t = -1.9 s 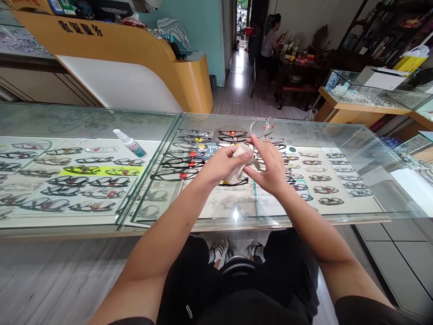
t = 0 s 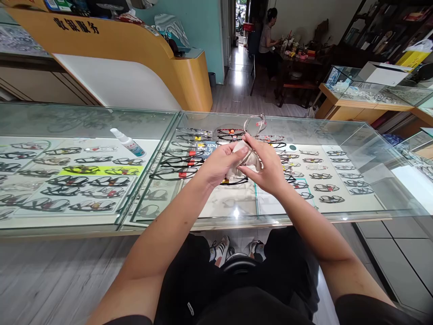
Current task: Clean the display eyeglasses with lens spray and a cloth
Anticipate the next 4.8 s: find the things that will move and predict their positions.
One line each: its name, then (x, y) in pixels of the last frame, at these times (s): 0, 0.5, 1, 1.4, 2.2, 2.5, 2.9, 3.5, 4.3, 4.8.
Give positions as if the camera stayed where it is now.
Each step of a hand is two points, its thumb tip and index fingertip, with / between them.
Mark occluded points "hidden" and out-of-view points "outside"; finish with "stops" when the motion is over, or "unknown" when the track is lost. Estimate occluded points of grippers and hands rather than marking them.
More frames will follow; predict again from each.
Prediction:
clear pinkish round-frame eyeglasses: (252, 140) (251, 139) (250, 139) (251, 139) (251, 137) (253, 137) (250, 139) (265, 135) (276, 143) (274, 140)
beige cleaning cloth: (242, 157) (240, 157) (242, 156) (241, 155) (244, 155) (243, 155) (242, 154) (229, 146) (250, 155) (221, 151)
left hand: (253, 148)/(248, 154) (253, 159)/(250, 158) (255, 153)/(250, 151) (254, 145)/(251, 150) (255, 147)/(251, 150) (253, 148)/(253, 150) (247, 135)/(248, 151) (216, 120)/(226, 131) (261, 153)/(260, 160) (220, 120)/(232, 141)
right hand: (238, 168)/(243, 134) (238, 168)/(243, 132) (239, 168)/(240, 136) (240, 167)/(243, 134) (237, 167)/(244, 136) (239, 167)/(246, 136) (236, 167)/(242, 139) (255, 161)/(265, 127) (246, 158)/(253, 133) (252, 159)/(266, 130)

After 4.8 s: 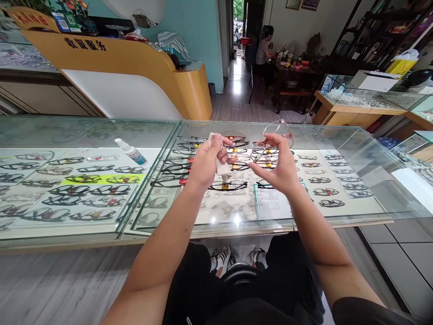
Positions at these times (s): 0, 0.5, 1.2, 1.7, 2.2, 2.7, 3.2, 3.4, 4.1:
clear pinkish round-frame eyeglasses: (271, 146) (262, 152) (249, 142) outside (247, 24) (249, 39) (253, 38) (254, 39) (258, 33)
beige cleaning cloth: (221, 158) (225, 157) (211, 152) (169, 58) (182, 69) (189, 71) (192, 73) (195, 75) (196, 72)
left hand: (219, 129)/(231, 148) (245, 154)/(237, 140) (243, 147)/(223, 121) unknown
right hand: (250, 165)/(263, 137) (264, 172)/(267, 146) (261, 161)/(276, 129) (305, 53)/outside (271, 69)/(302, 20) (272, 74)/(292, 39) (275, 73)/(296, 44) (276, 72)/(296, 43) (289, 66)/(310, 18)

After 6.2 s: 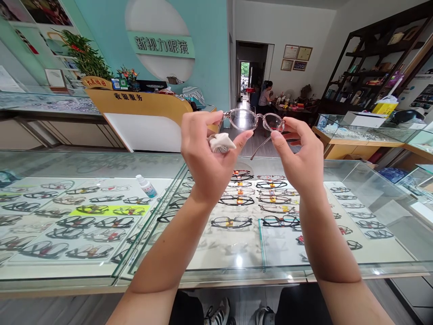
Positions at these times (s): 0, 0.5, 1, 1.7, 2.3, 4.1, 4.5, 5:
clear pinkish round-frame eyeglasses: (258, 119) (258, 118) (258, 116) (254, 115) (257, 116) (247, 121) stops
beige cleaning cloth: (221, 143) (219, 141) (218, 139) (219, 138) (224, 143) (215, 144) (209, 139) (209, 138)
left hand: (251, 134)/(227, 117) (248, 131)/(225, 116) (243, 130)/(224, 111) (241, 129)/(222, 108) (248, 133)/(224, 108) (243, 136)/(207, 103) (238, 131)/(208, 103) (239, 133)/(212, 101)
right hand: (272, 134)/(278, 120) (275, 135)/(281, 119) (278, 135)/(286, 113) (276, 137)/(285, 107) (278, 133)/(283, 108) (285, 126)/(276, 118) (284, 129)/(278, 116) (282, 134)/(278, 117)

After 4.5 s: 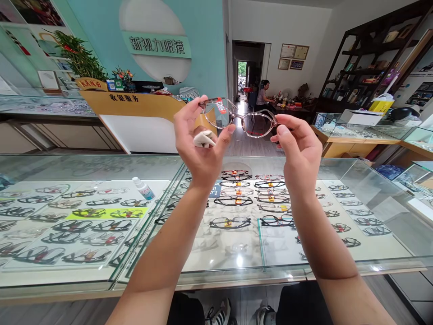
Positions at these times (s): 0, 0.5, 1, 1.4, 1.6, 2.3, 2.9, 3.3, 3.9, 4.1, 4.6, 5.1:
clear pinkish round-frame eyeglasses: (239, 119) (239, 120) (241, 123) (244, 126) (253, 138) (258, 141) (257, 140) (256, 139) (249, 125) (251, 138) (242, 194) (240, 210)
beige cleaning cloth: (204, 139) (204, 138) (208, 137) (210, 138) (221, 144) (228, 147) (224, 143) (224, 142) (226, 143) (224, 141) (234, 183) (235, 204)
left hand: (233, 131)/(202, 103) (234, 132)/(206, 101) (236, 133)/(218, 104) (241, 138)/(222, 107) (249, 156)/(234, 115) (260, 163)/(246, 115) (257, 152)/(239, 106) (258, 149)/(240, 114) (259, 137)/(249, 140) (254, 141)/(246, 148) (242, 194)/(237, 195) (233, 211)/(232, 213)
right hand: (279, 128)/(274, 115) (277, 132)/(273, 116) (274, 136)/(266, 119) (276, 136)/(265, 125) (265, 142)/(262, 139) (261, 149)/(260, 151) (261, 146)/(260, 150) (258, 144)/(260, 148) (252, 147)/(246, 144) (266, 140)/(269, 158) (281, 161)/(296, 178) (277, 164)/(292, 179)

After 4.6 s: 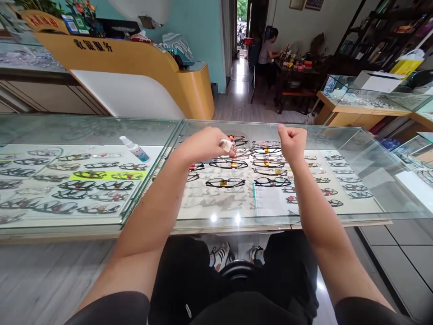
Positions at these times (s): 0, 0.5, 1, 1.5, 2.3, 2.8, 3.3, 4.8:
clear pinkish round-frame eyeglasses: (232, 152) (231, 172) (231, 173) stops
beige cleaning cloth: (226, 144) (228, 168) (229, 169) (228, 160) (214, 137) (223, 145) (224, 147) (222, 141)
black-frame eyeglasses with orange tag: (229, 164) (229, 164) (229, 164) (233, 163) (237, 136) (247, 142) (245, 140) (246, 136)
left hand: (234, 155)/(229, 157) (226, 174)/(225, 175) (226, 175)/(223, 177) (222, 165)/(225, 165) (238, 141)/(232, 144) (247, 150)/(239, 151) (243, 146)/(239, 146) (243, 141)/(238, 146)
right hand: (277, 122)/(291, 141) (272, 125)/(287, 142) (266, 129)/(283, 144) (266, 132)/(281, 145) (255, 134)/(265, 149) (250, 140)/(254, 155) (250, 141)/(251, 150) (247, 149)/(242, 138)

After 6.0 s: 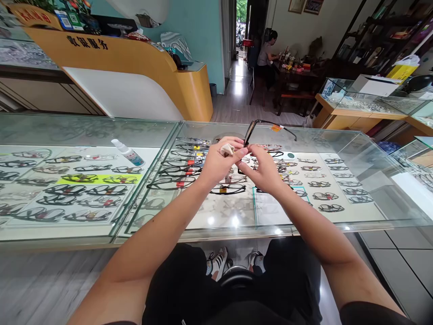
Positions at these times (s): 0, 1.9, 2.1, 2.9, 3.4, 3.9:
beige cleaning cloth: (227, 150) (248, 205) stops
black-frame eyeglasses with orange tag: (256, 135) (286, 120) (285, 119) (252, 138) (240, 151) (246, 146)
small white lens spray bottle: (128, 153) hidden (131, 131) (207, 146) (211, 147) (214, 149)
right hand: (236, 162)/(240, 157) (263, 141)/(266, 132) (262, 141)/(263, 128) (247, 154)/(238, 143) (239, 164)/(228, 159) (244, 158)/(233, 151)

